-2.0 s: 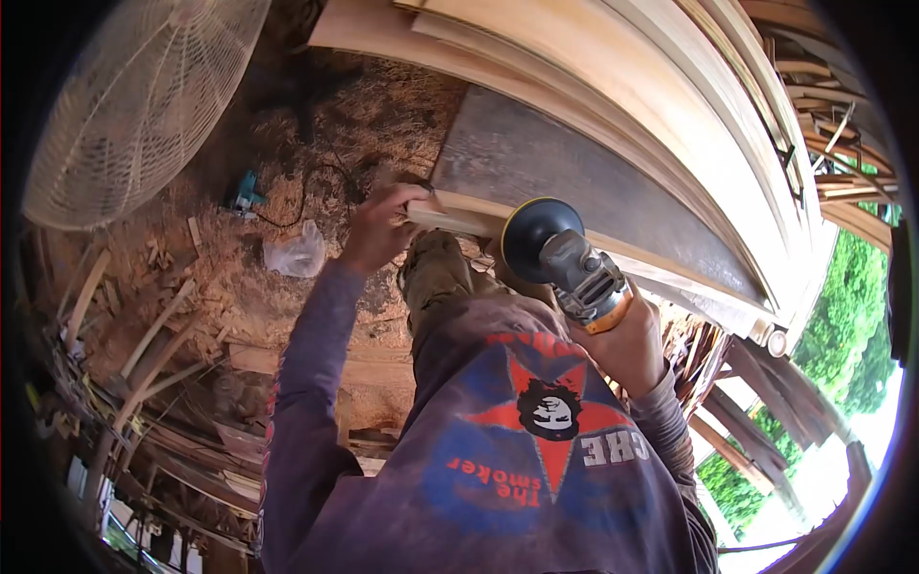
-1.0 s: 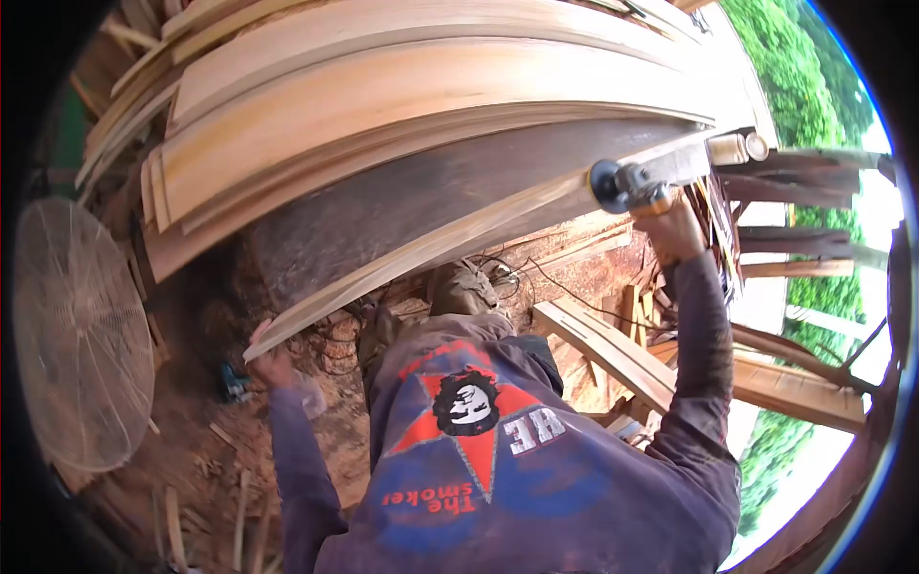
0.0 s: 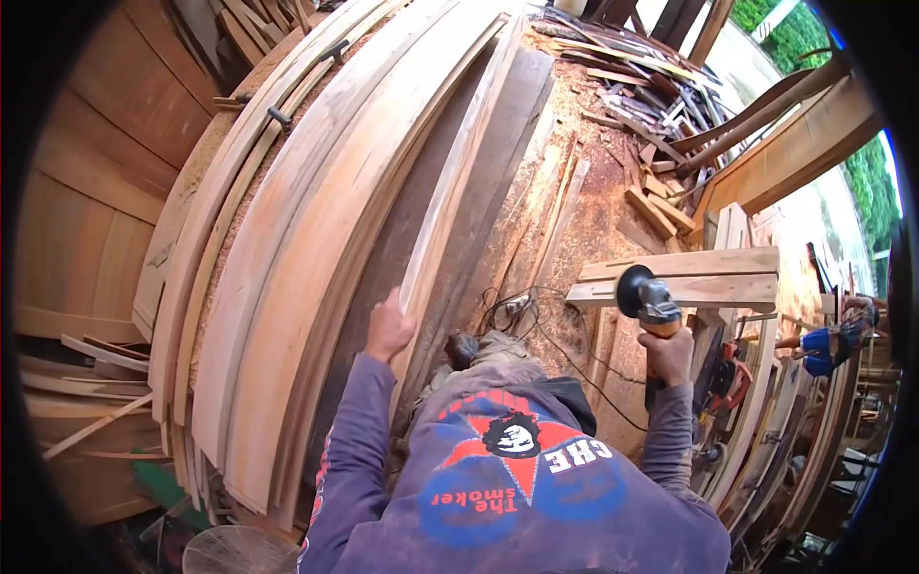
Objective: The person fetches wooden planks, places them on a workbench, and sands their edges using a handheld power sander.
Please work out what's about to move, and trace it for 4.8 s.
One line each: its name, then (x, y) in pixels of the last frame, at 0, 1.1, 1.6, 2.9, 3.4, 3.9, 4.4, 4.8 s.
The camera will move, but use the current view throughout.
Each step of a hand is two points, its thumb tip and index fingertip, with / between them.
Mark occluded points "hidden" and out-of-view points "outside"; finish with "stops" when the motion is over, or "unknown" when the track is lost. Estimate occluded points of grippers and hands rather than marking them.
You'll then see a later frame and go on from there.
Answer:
orange and black power sander: (655, 313) (619, 311) (598, 296) (447, 196) (492, 76) (509, 27) (514, 25) (472, 70)
long grooved plank with yellow stain: (435, 230) (422, 260) (419, 285) (408, 298) (471, 234) (478, 228) (470, 237) (443, 234)
left hand: (406, 316)/(401, 292) (406, 311)/(373, 305) (419, 380)/(403, 339) (369, 431)/(359, 403) (367, 434)/(361, 409) (373, 442)/(362, 419) (362, 440)/(353, 431) (370, 435)/(358, 422)
right hand: (643, 334)/(650, 324) (611, 340)/(619, 323) (592, 326)/(600, 305) (454, 216)/(455, 200) (496, 89)/(494, 84) (511, 38)/(512, 35) (511, 35)/(510, 32) (490, 82)/(484, 74)

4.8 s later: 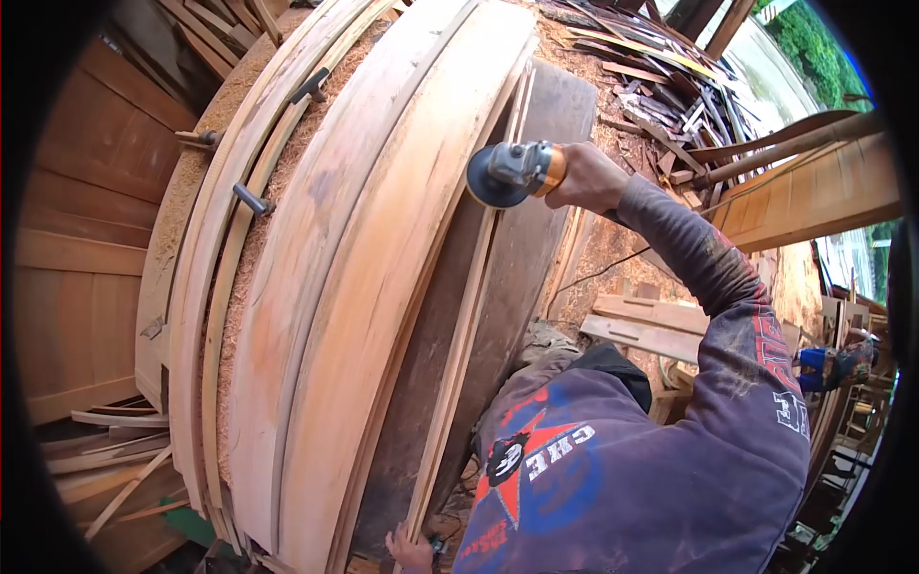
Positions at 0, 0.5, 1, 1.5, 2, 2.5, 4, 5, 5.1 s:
orange and black power sander: (526, 171) (483, 382) (472, 467) (558, 285) (533, 282) (438, 483) (464, 426) (482, 437) (468, 455)
long grooved plank with yellow stain: (465, 316) (444, 400) (447, 379) (476, 290) (459, 348) (454, 370) (441, 420) (428, 457) (427, 470)
left hand: (416, 532)/(404, 525) (415, 532)/(405, 526) (417, 531)/(409, 527) (447, 418)/(434, 407) (426, 474)/(416, 460) (402, 535)/(396, 524) (408, 536)/(395, 524) (397, 573)/(386, 570) outside
right hand: (553, 200)/(543, 178) (510, 407)/(509, 381) (502, 483)/(500, 456) (577, 319)/(574, 290) (557, 318)/(550, 292) (463, 500)/(467, 475) (485, 449)/(480, 426) (496, 459)/(494, 440) (484, 476)/(480, 456)

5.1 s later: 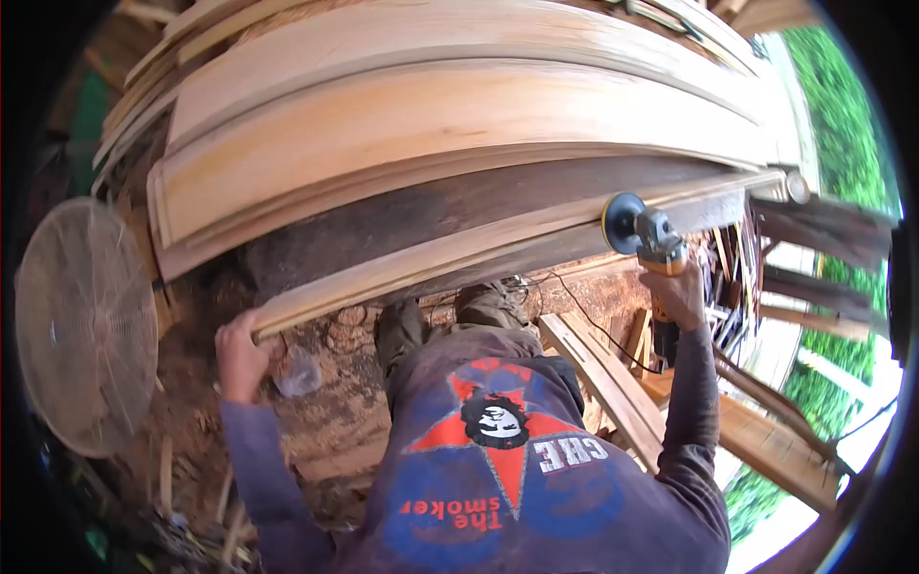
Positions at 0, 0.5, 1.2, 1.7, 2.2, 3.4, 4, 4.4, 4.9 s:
orange and black power sander: (658, 247) (449, 295) (278, 340) (334, 343) (459, 320) (751, 248) (649, 241) (727, 221) (730, 299)
long grooved plank with yellow stain: (488, 244) (456, 239) (537, 185) (548, 211) (511, 235) (620, 207) (609, 204) (618, 205) (672, 223)
left hand: (274, 339)/(264, 312) (295, 305)/(266, 301) (290, 310)/(255, 307) (296, 306)/(265, 302) (289, 304)/(271, 300) (317, 323)/(297, 323) (469, 258)/(471, 239) (471, 253)/(473, 244) (654, 343)/(659, 297)
right hand: (646, 274)/(648, 260) (457, 333)/(464, 289) (291, 373)/(287, 329) (346, 377)/(339, 326) (466, 355)/(477, 312) (738, 259)/(739, 255) (658, 272)/(666, 254) (723, 245)/(725, 236) (731, 299)/(725, 285)

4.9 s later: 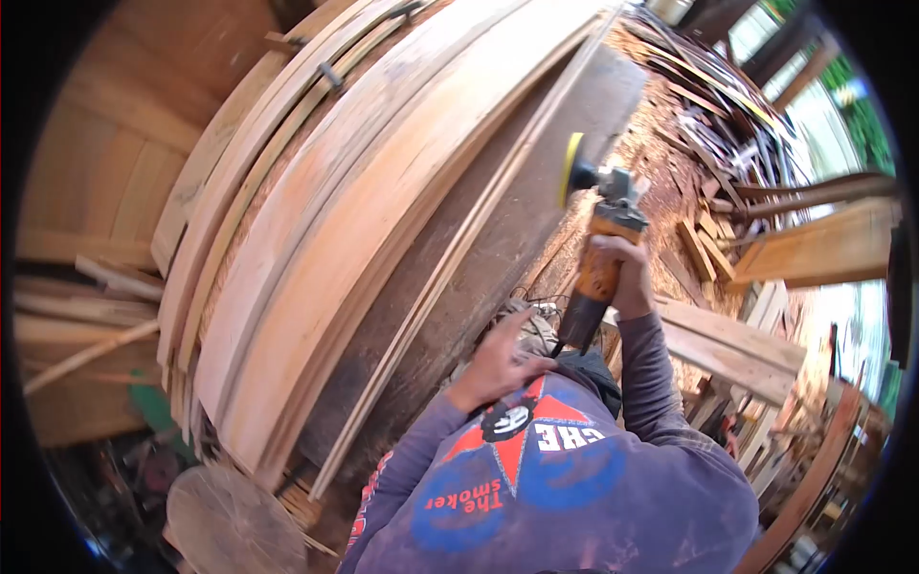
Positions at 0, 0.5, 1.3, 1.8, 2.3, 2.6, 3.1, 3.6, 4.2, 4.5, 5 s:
orange and black power sander: (610, 237) (628, 373) (654, 215) (684, 111) (672, 94) (677, 127) (669, 183) (683, 194) (655, 143) (644, 137) (656, 156)
long grooved plank with yellow stain: (452, 251) (452, 251) (506, 174) (517, 176) (496, 195) (496, 195) (484, 207) (485, 171) (424, 171) (410, 182) (415, 157)
left hand: (544, 366)/(526, 315) (567, 445)/(574, 401) (514, 220)/(486, 198) (528, 166)/(494, 170) (651, 149)/(638, 151) (649, 193)/(631, 173) (511, 188)/(480, 186) (463, 180)/(429, 206) (373, 208)/(338, 217) (333, 216)/(307, 229) (375, 225)/(341, 198)
right hand: (603, 241)/(596, 225) (606, 392)/(612, 366) (646, 215)/(640, 207) (684, 106)/(673, 106) (669, 83)/(661, 78) (678, 121)/(666, 113) (668, 183)/(654, 174) (680, 193)/(664, 184) (652, 143)/(643, 135) (637, 135)/(630, 128) (646, 155)/(639, 146)

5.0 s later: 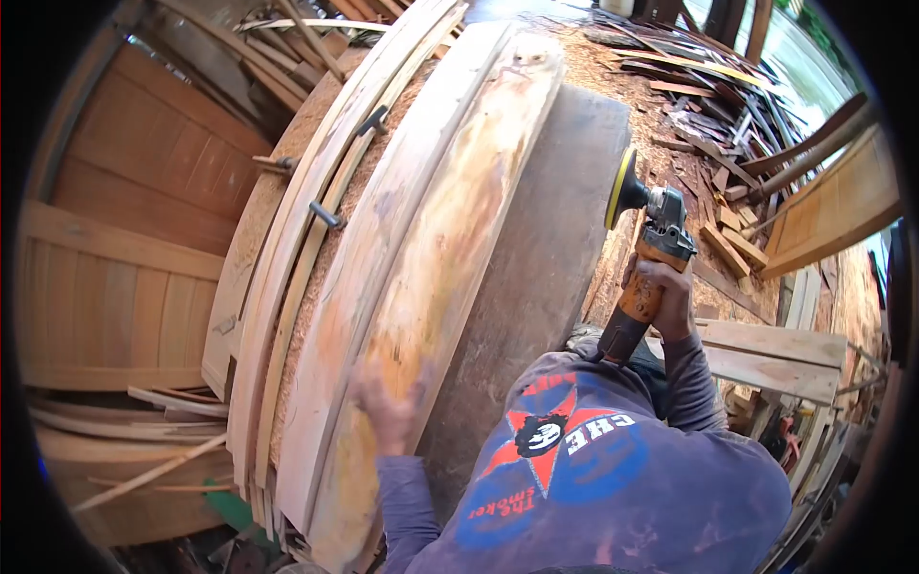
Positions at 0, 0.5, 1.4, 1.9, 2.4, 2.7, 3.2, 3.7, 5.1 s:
orange and black power sander: (655, 261) (629, 257) (680, 495) (716, 567) outside outside outside outside outside
long grooved plank with yellow stain: (428, 287) (411, 308) (384, 346) stops
long pale pinkish plank: hidden hidden hidden (752, 539) (752, 539) (752, 539) (744, 543) (731, 559) outside
left hand: (409, 380)/(371, 363) (422, 369)/(392, 347) (421, 373)/(394, 353) (705, 416)/(709, 398) (749, 545)/(759, 547) (747, 548)/(760, 538) (756, 535)/(767, 527) (735, 537)/(747, 549) outside/(786, 573)
right hand: (643, 268)/(636, 252) (624, 264)/(609, 251) (668, 515)/(672, 483) outside/(719, 555) outside outside outside outside outside

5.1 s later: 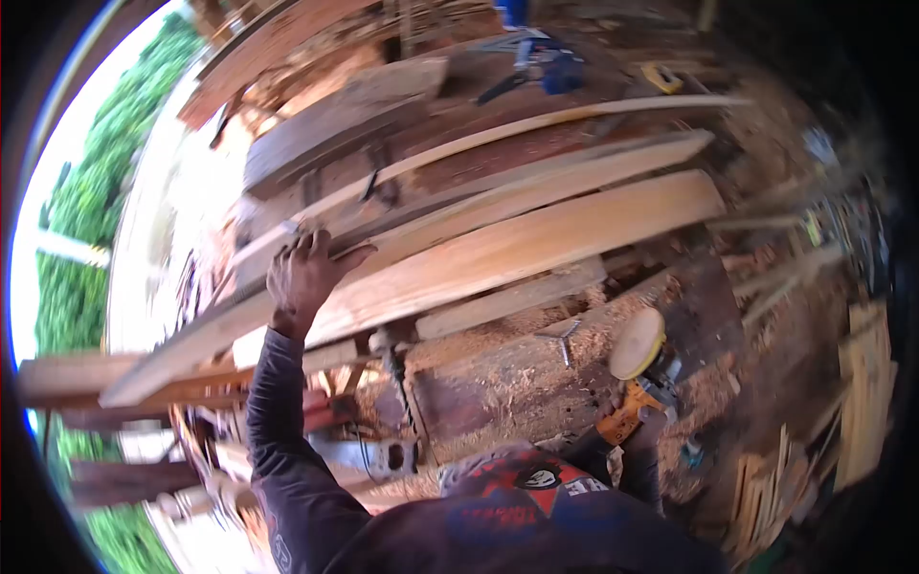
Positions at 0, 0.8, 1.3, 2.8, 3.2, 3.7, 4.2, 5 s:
orange and black power sander: (635, 399) (492, 492) outside outside outside outside outside outside
long pale pinkish plank: (388, 241) outside outside outside outside outside outside outside
left hand: (366, 255)/(322, 238) outside unknown
right hand: (641, 412)/(620, 389) (505, 500)/(485, 485) outside outside outside outside outside outside

